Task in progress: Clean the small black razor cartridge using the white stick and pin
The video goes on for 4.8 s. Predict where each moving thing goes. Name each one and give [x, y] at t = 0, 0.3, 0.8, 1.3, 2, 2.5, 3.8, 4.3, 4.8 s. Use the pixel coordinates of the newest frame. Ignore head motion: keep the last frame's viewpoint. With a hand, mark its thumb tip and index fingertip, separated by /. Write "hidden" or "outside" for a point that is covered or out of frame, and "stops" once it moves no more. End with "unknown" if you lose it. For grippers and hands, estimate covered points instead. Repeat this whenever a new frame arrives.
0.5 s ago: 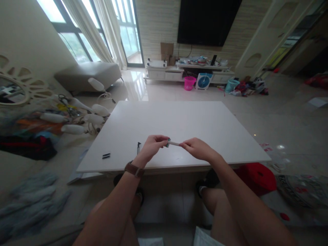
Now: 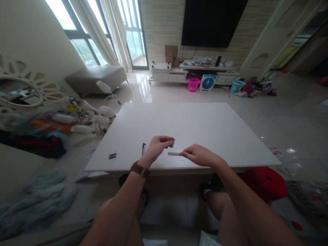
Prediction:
white stick brush: [176, 154] [184, 138] [185, 138] [181, 142] [182, 140] [182, 141] [186, 136] [180, 145] [185, 137]
right hand: [182, 152]/[189, 160] [190, 140]/[194, 148] [188, 141]/[192, 150] [188, 142]/[191, 150] [189, 141]/[192, 148] [186, 143]/[191, 153] [188, 140]/[193, 149] [187, 142]/[192, 151] [188, 141]/[192, 149]

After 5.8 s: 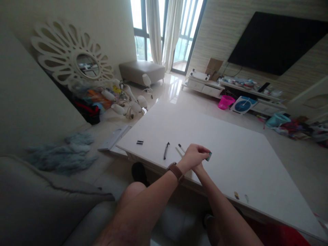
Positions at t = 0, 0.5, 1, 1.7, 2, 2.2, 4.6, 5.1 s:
black razor cartridge with green strip: [209, 156] [206, 151] [203, 145] [225, 166] [243, 177] [247, 179] [275, 199] [281, 202]

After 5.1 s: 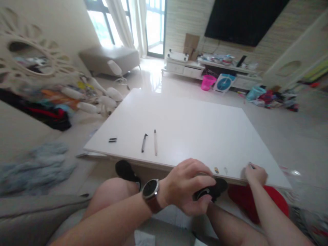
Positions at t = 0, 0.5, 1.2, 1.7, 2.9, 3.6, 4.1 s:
black razor cartridge: [113, 139] [113, 139] [114, 140] hidden [176, 142] [166, 141] [163, 142]
left hand: [207, 203]/[210, 192] [201, 159]/[204, 155] [178, 137]/[180, 130] [142, 121]/[141, 115] [175, 133]/[180, 143] [165, 131]/[168, 137] [160, 132]/[164, 137]
right hand: [247, 164]/[245, 162] [172, 145]/[170, 142] [113, 145]/[113, 140] unknown

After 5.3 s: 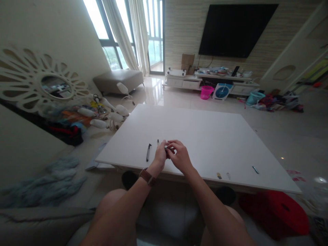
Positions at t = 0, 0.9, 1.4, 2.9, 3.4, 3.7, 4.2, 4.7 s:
white stick brush: [158, 143] [158, 143] [158, 143] [158, 143] [158, 143] [166, 147] [214, 138] [187, 128]
black razor cartridge: [167, 149] [174, 139] [177, 139] [182, 143] [186, 141] [190, 141] [200, 139] [188, 140]
black razor cartridge: hidden [166, 148] [145, 134] hidden [120, 149] stops
left hand: [166, 139]/[170, 144] [166, 138]/[169, 141] [156, 131]/[144, 128] [125, 146]/[115, 140] [146, 142]/[143, 139] [165, 153]/[161, 154] [186, 142]/[186, 146] [189, 141]/[187, 142]
right hand: [169, 149]/[166, 150] [177, 140]/[175, 141] [180, 139]/[179, 140] [185, 144]/[184, 145] [189, 141]/[188, 142] [193, 141]/[191, 141] [202, 139]/[200, 141] [191, 142]/[189, 143]

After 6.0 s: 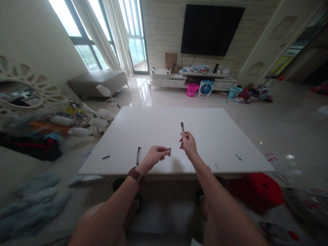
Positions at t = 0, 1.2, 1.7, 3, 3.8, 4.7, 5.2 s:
white stick brush: [183, 133] [185, 133] [171, 145] [173, 145] [170, 143] [169, 145] [166, 153]
black razor cartridge: [170, 152] [167, 145] [162, 143] [166, 148] [164, 144] stops
left hand: [171, 151]/[170, 152] [166, 146]/[166, 147] [163, 142]/[163, 143] [166, 146]/[167, 147] [164, 144]/[165, 145] stops
right hand: [183, 131]/[182, 134] [185, 137]/[185, 142] [174, 145]/[177, 152] [179, 143]/[181, 149] [175, 144]/[175, 150] [174, 147]/[175, 153] [173, 151]/[174, 157]

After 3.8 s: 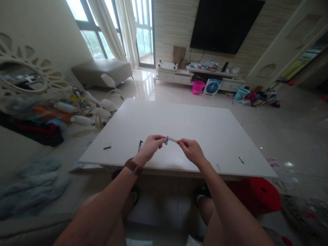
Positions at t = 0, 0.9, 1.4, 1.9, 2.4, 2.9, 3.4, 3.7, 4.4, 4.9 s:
white stick brush: [174, 140] [173, 141] [170, 150] [175, 143] [182, 138] [180, 140] [179, 144] [178, 144] [174, 146] [180, 139]
right hand: [178, 142]/[178, 147] [177, 145]/[178, 151] [175, 148]/[176, 154] [181, 142]/[182, 148] stops

